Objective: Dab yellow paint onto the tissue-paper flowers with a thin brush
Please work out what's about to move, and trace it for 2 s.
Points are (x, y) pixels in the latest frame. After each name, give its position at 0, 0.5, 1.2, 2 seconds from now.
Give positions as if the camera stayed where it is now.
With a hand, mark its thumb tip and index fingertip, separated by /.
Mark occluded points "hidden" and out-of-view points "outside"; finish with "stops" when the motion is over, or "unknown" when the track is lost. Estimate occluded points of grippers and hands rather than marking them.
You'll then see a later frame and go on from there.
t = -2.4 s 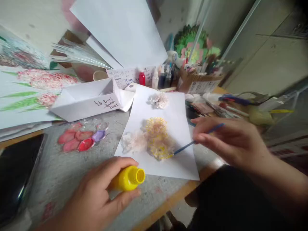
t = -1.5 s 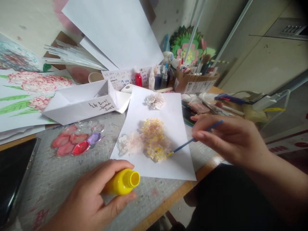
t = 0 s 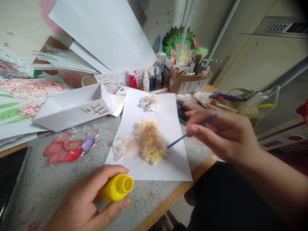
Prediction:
thin blue paintbrush: (189, 133) (190, 126) (183, 124) (181, 129)
right hand: (183, 128)/(190, 137) (184, 117)/(190, 126) (179, 107)/(188, 120) (179, 114)/(187, 123)

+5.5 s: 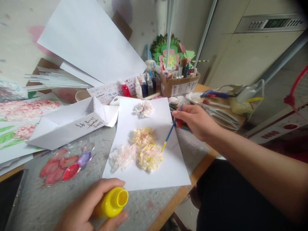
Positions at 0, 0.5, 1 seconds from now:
right hand: (168, 114)/(177, 121) (166, 114)/(174, 121) (167, 106)/(177, 118)

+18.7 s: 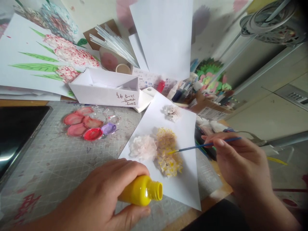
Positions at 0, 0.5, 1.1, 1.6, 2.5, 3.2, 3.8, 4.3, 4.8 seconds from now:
yellow paint bottle: (138, 191) (138, 191) (139, 192) (139, 192) (140, 190) (141, 190) (136, 170) (134, 161) (135, 161)
thin blue paintbrush: (204, 146) (208, 143) (206, 149) (203, 152) (197, 153) (196, 159) (191, 185) (201, 220) (186, 219)
left hand: (141, 200)/(147, 185) (143, 198)/(147, 184) (140, 201)/(146, 183) (140, 202)/(147, 185) (143, 201)/(147, 189) (142, 202)/(147, 187) (149, 180)/(144, 172) (148, 173)/(141, 163) (147, 174)/(139, 164)
right hand: (213, 140)/(213, 142) (219, 138)/(218, 138) (218, 142)/(216, 145) (216, 144)/(214, 147) (205, 150)/(203, 153) (195, 157)/(197, 163) (212, 220)/(213, 222) outside (195, 229)/outside

